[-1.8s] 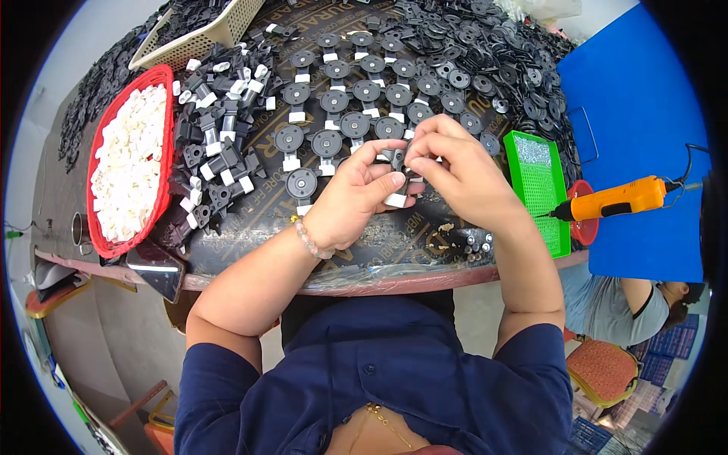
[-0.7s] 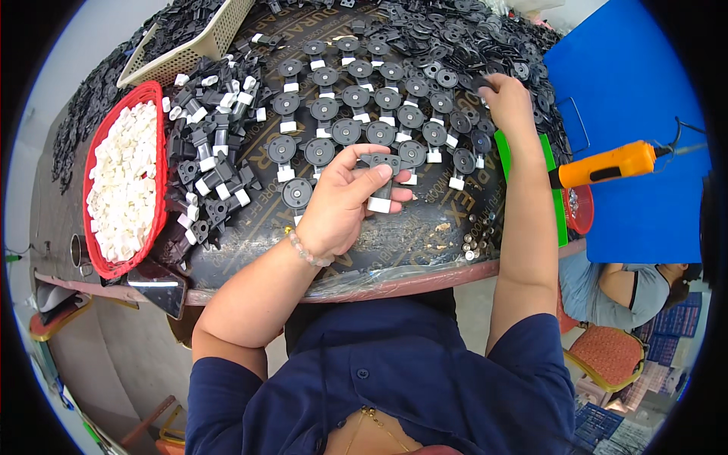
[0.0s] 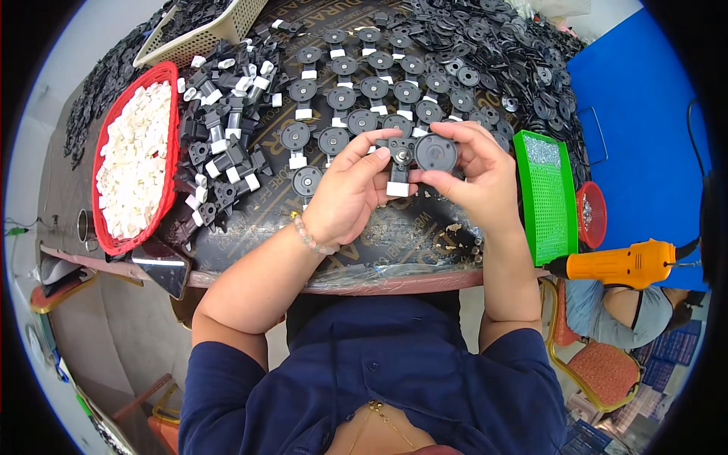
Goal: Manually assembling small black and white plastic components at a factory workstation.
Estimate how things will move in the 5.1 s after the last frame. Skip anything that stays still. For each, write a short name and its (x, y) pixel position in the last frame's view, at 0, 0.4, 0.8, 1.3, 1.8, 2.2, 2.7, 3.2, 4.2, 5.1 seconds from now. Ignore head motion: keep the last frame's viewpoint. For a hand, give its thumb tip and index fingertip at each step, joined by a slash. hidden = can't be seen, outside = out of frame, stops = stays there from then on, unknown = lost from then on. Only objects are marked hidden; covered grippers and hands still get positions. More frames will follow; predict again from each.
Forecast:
black bracket with white tip: (399, 165) (402, 186) (392, 199) (275, 210) stops
black plastic disc: (435, 154) (411, 164) (397, 173) (270, 192) stops
black bracket with white tip: hidden hidden hidden hidden (207, 196) (409, 181) (408, 210) (419, 196) (413, 199) (403, 189)
black plastic disc: hidden hidden hidden hidden hidden hidden hidden hidden (513, 117) (414, 169)
left hand: (385, 149)/(401, 133) (386, 154)/(408, 140) (374, 178)/(395, 153) (235, 207)/(223, 181) (204, 206)/(193, 176) (411, 174)/(400, 117) (433, 194)/(437, 181) (419, 189)/(432, 172) (416, 186)/(426, 174) (392, 162)/(405, 145)
right hand: (425, 176)/(431, 126) (408, 192)/(412, 140) (406, 202)/(391, 147) (279, 210)/(262, 176) (396, 167)/(391, 150) (492, 225)/(494, 221) (489, 218)/(489, 216) (453, 199)/(450, 193) (517, 129)/(514, 110) (424, 194)/(414, 149)

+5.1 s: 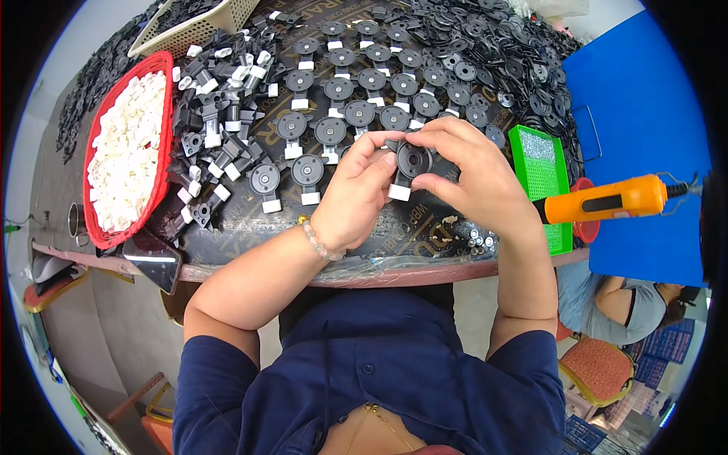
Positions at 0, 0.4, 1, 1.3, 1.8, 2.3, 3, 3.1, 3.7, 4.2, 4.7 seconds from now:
black bracket with white tip: (402, 180) (400, 203) (392, 184) stops
black plastic disc: (413, 159) (411, 178) (396, 164) (396, 164) (396, 164) (396, 164) hidden hidden hidden hidden hidden
black bracket with white tip: hidden hidden (211, 203) (216, 202) (241, 204) (394, 145) (383, 137) (385, 139) (382, 146) stops
left hand: (390, 152)/(403, 136) (386, 178)/(400, 151) (222, 210)/(205, 190) (230, 206)/(205, 184) (242, 221)/(244, 185) (366, 120)/(400, 116) (394, 153)/(380, 111) (394, 152)/(381, 113) (386, 142)/(383, 117) (391, 148)/(385, 115) (389, 152)/(386, 117)
right hand: (422, 185)/(413, 139) (424, 200)/(413, 152) (405, 183)/(395, 150) (445, 170)/(439, 137) (490, 223)/(489, 216) (470, 230)/(474, 227) (393, 128)/(397, 123) (394, 123)/(394, 116) (482, 97)/(488, 93) stops

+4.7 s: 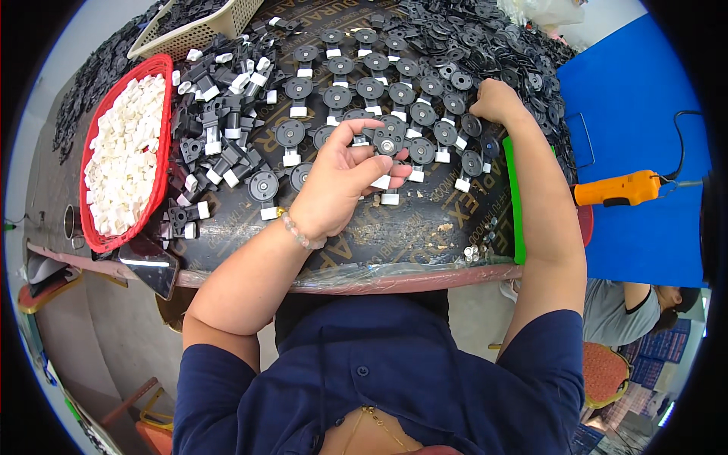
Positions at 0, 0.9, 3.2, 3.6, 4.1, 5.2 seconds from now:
black bracket with white tip: (386, 154) (395, 161) (397, 179) (395, 201) (394, 207) (439, 192)
black plastic disc: hidden (433, 163) (423, 167) (412, 183) (413, 190) (445, 173)
left hand: (387, 161)/(384, 127) (392, 166)/(389, 131) (388, 159)/(404, 147) (393, 162)/(412, 159) (401, 166)/(418, 169) (403, 201)/(413, 166)
right hand: (477, 111)/(483, 102) (434, 178)/(430, 154) (428, 190)/(429, 149) (426, 203)/(424, 169) (426, 207)/(422, 179) (463, 188)/(463, 162)

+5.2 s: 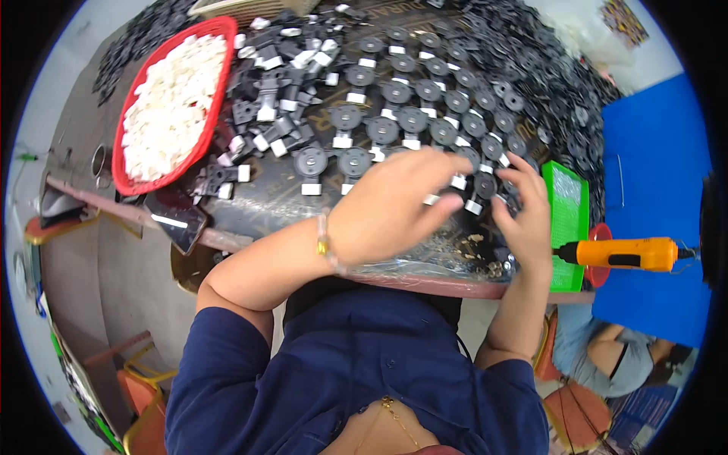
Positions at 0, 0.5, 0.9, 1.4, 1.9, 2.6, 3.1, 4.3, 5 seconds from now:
black bracket with white tip: (230, 174) (237, 177) (270, 176) (443, 147) (440, 156) (443, 171) (433, 165) (446, 160) (451, 191)
black plastic disc: hidden hidden hidden hidden hidden hidden hidden (485, 144) (469, 172)
left hand: (447, 202)/(463, 170) (224, 185)/(230, 163) (272, 171)/(286, 148) (438, 154)/(437, 107) (438, 164)/(444, 125) (445, 177)/(453, 143) (438, 155)/(444, 140) (432, 140)/(448, 131) (440, 160)/(458, 145)
right hand: (500, 203)/(504, 178) (530, 233)/(533, 223) (509, 272)/(512, 265) (497, 260)/(499, 255) (510, 245)/(511, 241) (465, 159)/(464, 153) (549, 110)/(551, 106) (473, 165)/(485, 137) (474, 197)/(477, 150)

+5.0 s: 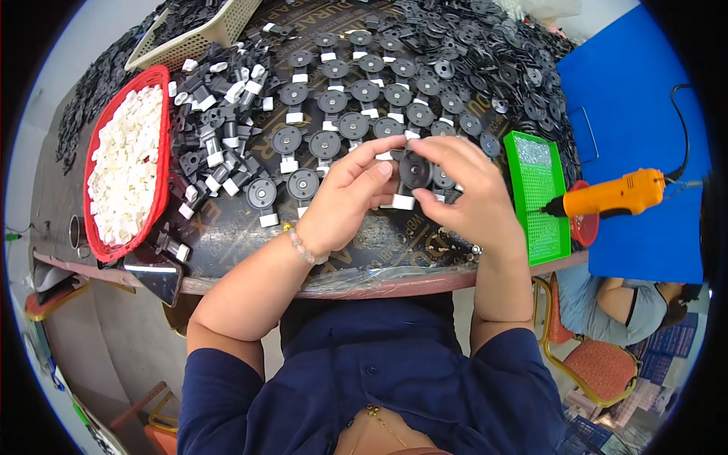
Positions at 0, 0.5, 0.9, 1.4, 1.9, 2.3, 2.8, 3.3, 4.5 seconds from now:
black bracket with white tip: (404, 191) (487, 203) (486, 196) stops
black plastic disc: (415, 169) (498, 189) (494, 180) stops
black bracket with white tip: hidden hidden hidden hidden (222, 182) (207, 198) (202, 193) (380, 141) (378, 161)
small metal bearing: hidden hidden hidden hidden hidden hidden (480, 203) hidden (384, 149)
left hand: (385, 162)/(403, 142) (386, 165)/(402, 148) (413, 242)/(429, 211) (236, 197)/(231, 181) (223, 184)/(221, 173) (213, 205)/(210, 193) (212, 216)/(205, 188) (388, 157)/(383, 128) (368, 139)/(384, 135)
right hand: (430, 191)/(421, 143) (499, 199)/(500, 168) (505, 194)/(509, 158) (510, 193)/(514, 168) (495, 222)/(497, 215) (479, 230)/(481, 226) (486, 207)/(488, 203) (431, 117)/(433, 113) (446, 78)/(446, 62)

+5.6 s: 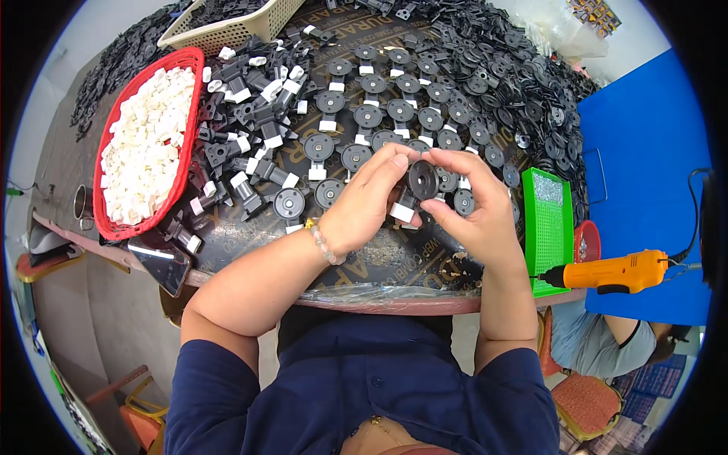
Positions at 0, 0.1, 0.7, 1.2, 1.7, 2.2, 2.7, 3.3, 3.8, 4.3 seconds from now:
black bracket with white tip: (406, 199) (407, 200) (415, 211) (340, 265) (268, 272) (261, 247) stops
black plastic disc: (423, 180) (422, 182) (429, 187) (344, 244) (266, 252) (258, 228) stops
black bracket with white tip: hidden hidden hidden hidden (204, 220) (181, 198) (432, 179) (426, 202) (433, 213) (441, 228)
left hand: (399, 155)/(421, 163) (397, 154)/(422, 165) (415, 169)/(419, 159) (262, 219)/(257, 192) (211, 224)/(204, 206) (149, 221)/(169, 180) (386, 134)/(436, 150) (416, 186)/(433, 175) (425, 196)/(442, 186) (442, 231)/(450, 201)
right hand: (431, 204)/(436, 156) (428, 206)/(433, 158) (432, 213)/(435, 166) (359, 262)/(340, 225) (280, 270)/(260, 239) (385, 217)/(383, 198) (489, 271)/(490, 267) (489, 272)/(490, 266) (493, 262)/(495, 257) (468, 230)/(464, 228)

